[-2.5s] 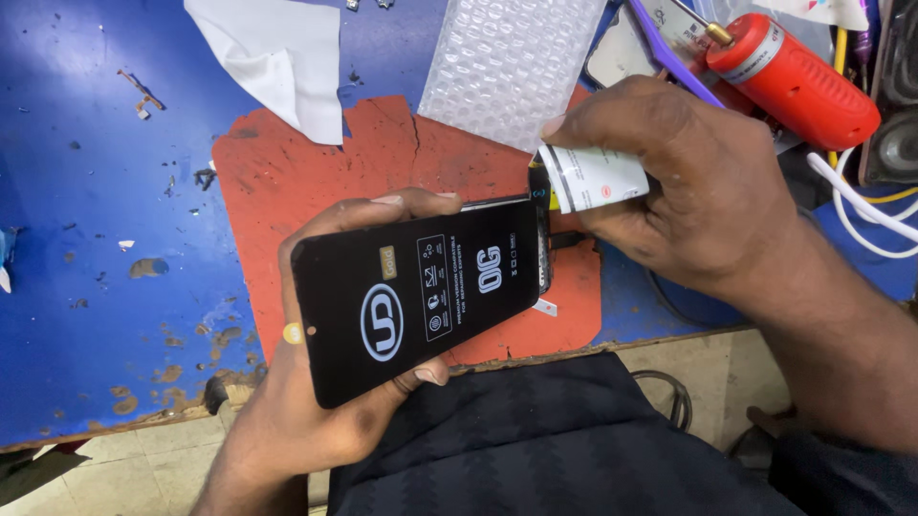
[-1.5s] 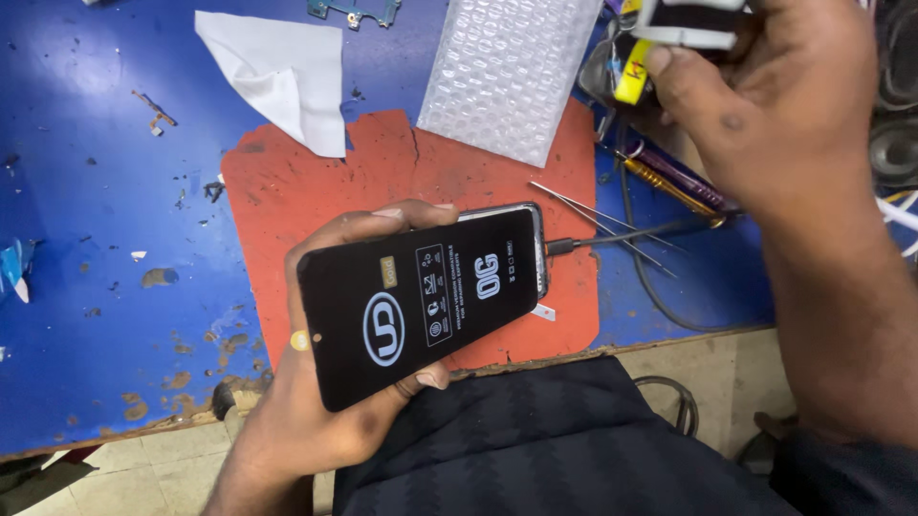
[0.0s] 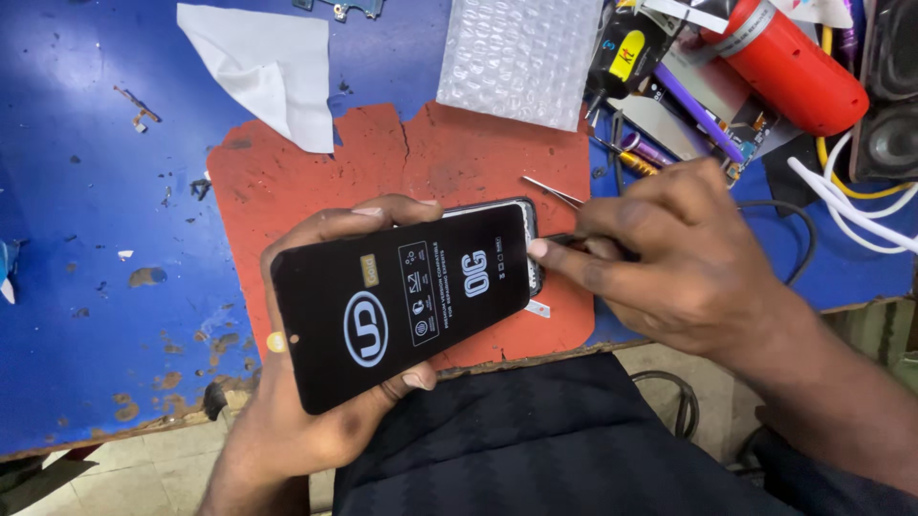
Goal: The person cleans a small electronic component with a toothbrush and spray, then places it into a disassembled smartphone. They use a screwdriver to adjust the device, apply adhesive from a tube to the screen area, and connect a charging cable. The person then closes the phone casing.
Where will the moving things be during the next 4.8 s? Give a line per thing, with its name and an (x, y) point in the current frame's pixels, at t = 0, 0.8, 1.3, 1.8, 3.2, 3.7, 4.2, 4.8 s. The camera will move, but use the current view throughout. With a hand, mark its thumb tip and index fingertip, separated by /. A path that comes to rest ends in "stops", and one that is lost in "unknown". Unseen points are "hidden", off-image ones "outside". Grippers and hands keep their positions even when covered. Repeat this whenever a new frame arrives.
replacement phone screen with green backing: (409, 300) (405, 297) (411, 300) (549, 304) (620, 286) (628, 287) (622, 290) (620, 290)
left hand: (452, 368)/(367, 218) (450, 369)/(364, 219) (456, 366)/(368, 221) (338, 332)/(254, 222) (386, 328)/(365, 248) (226, 305)/(161, 260) (426, 319)/(393, 239) (289, 320)/(272, 328)
right hand: (569, 257)/(550, 253) (582, 297)/(548, 290) (615, 267)/(584, 264) (525, 329)/(534, 172) (569, 314)/(583, 177) (603, 271)/(595, 177) (590, 307)/(596, 191) (555, 340)/(583, 179)

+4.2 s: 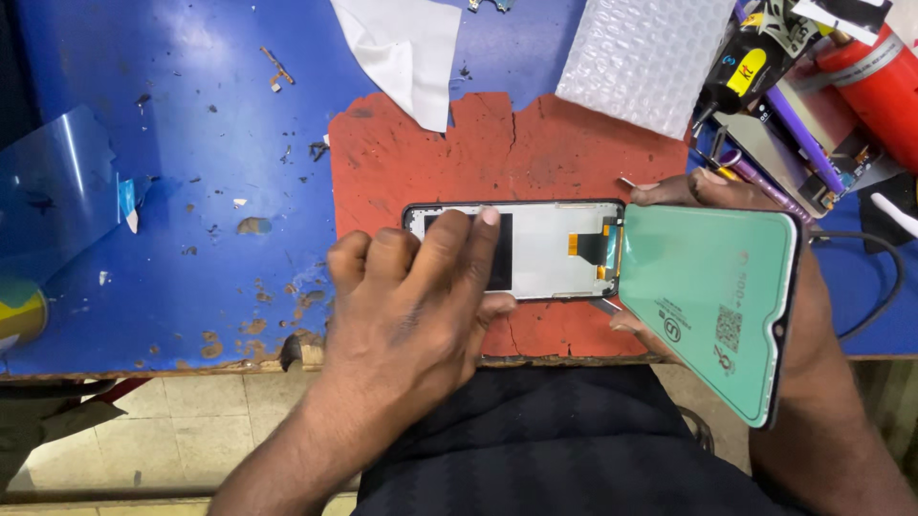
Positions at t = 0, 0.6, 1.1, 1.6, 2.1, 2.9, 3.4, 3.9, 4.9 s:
replacement phone screen with green backing: (709, 295) (713, 293) (714, 292) (716, 293) (714, 293) (729, 295) (734, 299) (781, 324) (797, 317)
left hand: (505, 298)/(489, 217) (392, 275)/(384, 278) (380, 256)/(356, 263) (430, 295)/(450, 285) (454, 305)/(469, 282) (371, 280)/(382, 276) (460, 278)/(471, 253) (606, 263)/(641, 174) (598, 249)/(655, 167)
right hand: (669, 310)/(698, 196) (631, 336)/(695, 180) (626, 332)/(698, 184) (641, 332)/(696, 178) (666, 314)/(704, 187) (628, 330)/(713, 185) (636, 331)/(714, 174) (639, 327)/(760, 193) (646, 323)/(798, 194)

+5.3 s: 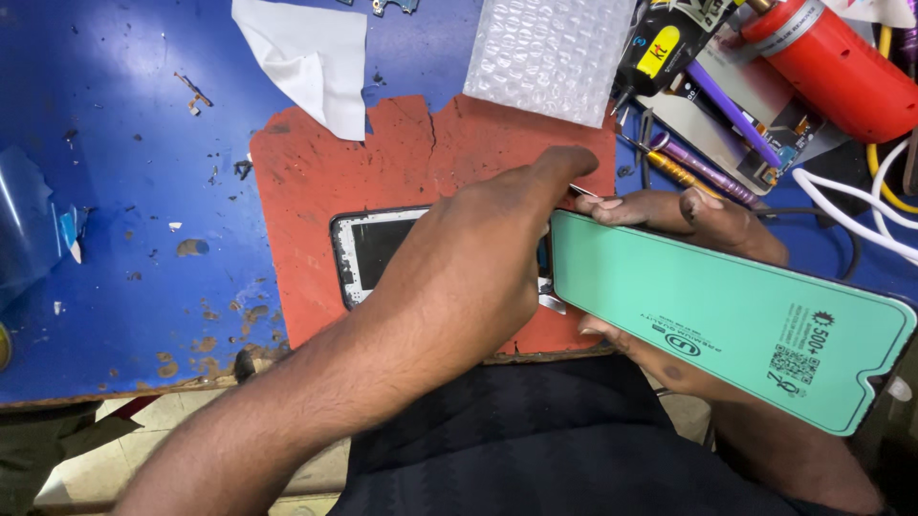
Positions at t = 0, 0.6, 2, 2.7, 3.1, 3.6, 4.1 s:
replacement phone screen with green backing: (721, 311) (719, 313) (585, 354) (443, 280) (444, 267) stops
left hand: (543, 240)/(579, 157) (536, 262)/(579, 150) (560, 434)/(597, 260) (406, 349)/(360, 212) (395, 337)/(355, 212) (390, 326)/(361, 214) (398, 330)/(378, 204)
right hand: (583, 320)/(693, 180) (581, 319)/(696, 191) (557, 329)/(610, 167) (536, 322)/(569, 171) (538, 322)/(559, 174) (540, 318)/(542, 189) (532, 320)/(514, 267)

